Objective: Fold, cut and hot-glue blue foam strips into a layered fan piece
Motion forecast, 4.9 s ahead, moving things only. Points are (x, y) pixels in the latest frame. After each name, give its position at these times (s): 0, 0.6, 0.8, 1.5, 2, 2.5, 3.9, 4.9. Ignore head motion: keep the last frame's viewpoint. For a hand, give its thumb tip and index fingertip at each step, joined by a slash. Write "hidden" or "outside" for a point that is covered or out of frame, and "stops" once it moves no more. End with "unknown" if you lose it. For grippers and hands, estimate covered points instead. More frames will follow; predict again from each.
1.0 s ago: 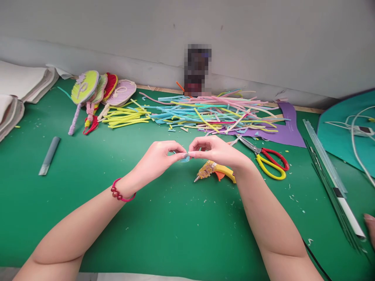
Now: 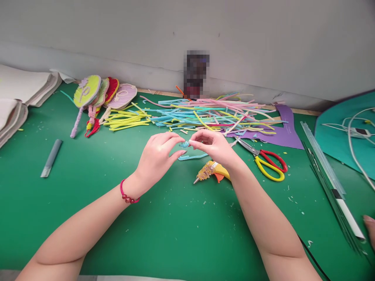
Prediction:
left hand: (184, 151)/(184, 142) (183, 149)/(182, 145) (184, 150)/(184, 144) (183, 149)/(184, 141) (179, 142)/(181, 143) (180, 143)/(178, 151) (171, 138)/(169, 143) (182, 148)/(183, 142)
right hand: (189, 143)/(191, 144) (186, 144)/(188, 145) (186, 144)/(188, 146) (186, 143)/(189, 145) (186, 143)/(189, 145) (186, 144)/(189, 146) (190, 135)/(193, 137) (185, 141)/(188, 144)

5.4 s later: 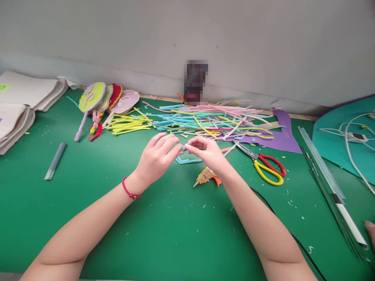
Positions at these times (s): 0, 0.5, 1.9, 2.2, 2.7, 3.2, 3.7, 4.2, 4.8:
left hand: (181, 153)/(182, 150) (182, 151)/(181, 147) (179, 146)/(180, 149) (180, 148)/(180, 150) (175, 144)/(175, 146) (145, 132)/(150, 127) (182, 151)/(182, 144) (182, 152)/(183, 149) (182, 151)/(182, 148)

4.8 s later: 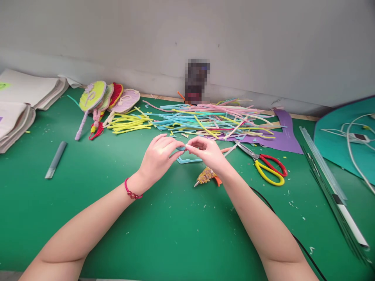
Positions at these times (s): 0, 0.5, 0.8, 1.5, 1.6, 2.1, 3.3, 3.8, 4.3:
yellow hot glue gun: (211, 175) (211, 175) (211, 175) (211, 175) (211, 175) (211, 175) (211, 175) (215, 172) (275, 174)
left hand: (183, 151)/(183, 148) (183, 151)/(183, 146) (183, 151)/(183, 147) (179, 146)/(181, 147) (180, 147)/(181, 148) (178, 144)/(181, 145) (178, 146)/(178, 149) (173, 145)/(173, 146) (173, 145)/(173, 147)
right hand: (185, 146)/(187, 148) (185, 146)/(187, 148) (185, 146)/(187, 149) (186, 146)/(188, 148) (185, 146)/(188, 148) (186, 145)/(189, 148) (213, 161)/(214, 157) (219, 181)/(220, 172) (274, 181)/(277, 174)

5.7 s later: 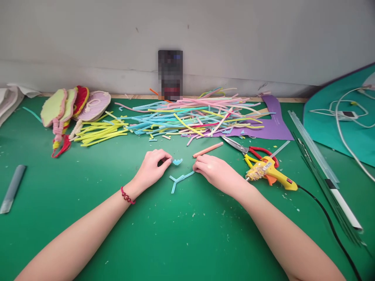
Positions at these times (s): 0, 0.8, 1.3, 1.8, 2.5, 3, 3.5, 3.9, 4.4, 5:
small layered blue piece: (177, 162) (177, 162) (177, 162) (177, 162) hidden hidden (182, 167) (183, 172) stops
long bent blue strip: (183, 177) (193, 184) (194, 183) (196, 185) stops
short bent blue strip: (176, 180) (186, 185) (189, 182) (188, 182) (187, 182) (187, 181) stops
left hand: (172, 160)/(172, 163) (175, 164)/(175, 166) (188, 189)/(186, 193) (189, 191)/(187, 188) (185, 182)/(183, 180) (185, 180)/(182, 179) (180, 168)/(178, 164) (181, 170)/(182, 169) (178, 166)/(179, 167) (178, 165)/(178, 166)
right hand: (198, 168)/(196, 173) (195, 175)/(196, 177) (193, 178)/(193, 181) (192, 176)/(193, 181) (192, 177)/(192, 181) (190, 178)/(192, 180) (190, 175)/(188, 176) (194, 175)/(186, 174) (286, 174)/(278, 169) (266, 180)/(275, 173)

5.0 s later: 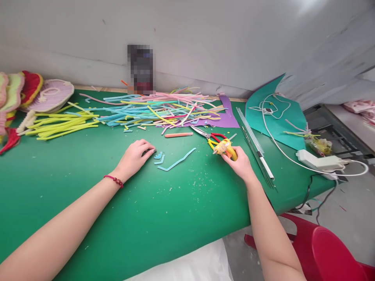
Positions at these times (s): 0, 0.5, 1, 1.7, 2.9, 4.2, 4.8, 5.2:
small layered blue piece: (158, 155) (158, 155) (159, 155) (159, 156) (167, 152) stops
yellow hot glue gun: (225, 148) (200, 144) (192, 149) (192, 150) (196, 147) (195, 148) (198, 147) (198, 146)
left hand: (155, 150)/(155, 152) (154, 149)/(155, 153) (158, 154)/(157, 156) (155, 154)/(157, 156) (162, 152)/(163, 155) (163, 154)/(161, 158) (162, 154)/(162, 157) (162, 153)/(163, 156)
right hand: (222, 155)/(227, 150) (197, 155)/(205, 145) (190, 158)/(195, 153) (189, 159)/(196, 154) (193, 155)/(199, 156) (195, 157)/(197, 155) (197, 155)/(200, 157) (196, 154)/(201, 158)

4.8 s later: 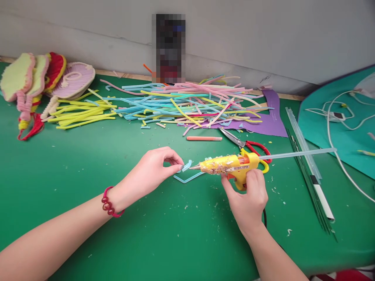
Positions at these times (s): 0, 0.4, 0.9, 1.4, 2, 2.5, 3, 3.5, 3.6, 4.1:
small layered blue piece: (187, 165) (188, 163) (189, 164) (189, 164) (191, 166) (192, 166) (191, 167) (192, 168) (193, 168) (193, 171)
short bent blue strip: (185, 170) (181, 170) (181, 170) (181, 170) (191, 171) (193, 172) (193, 172) (194, 173) stops
left hand: (181, 165)/(181, 168) (181, 165)/(182, 168) (181, 164)/(182, 167) (182, 165)/(183, 169) (184, 167)/(185, 170) (185, 167)/(186, 171) (185, 167)/(187, 170) (186, 168)/(187, 172) (186, 169)/(188, 172) (187, 171)/(188, 176)
right hand: (227, 173)/(233, 178) (226, 172)/(234, 180) (228, 171)/(236, 181) (228, 171)/(237, 181) (228, 172)/(238, 182) (227, 171)/(239, 182) (227, 171)/(238, 181) (227, 171)/(239, 182) (226, 171)/(237, 180) (222, 171)/(232, 176)

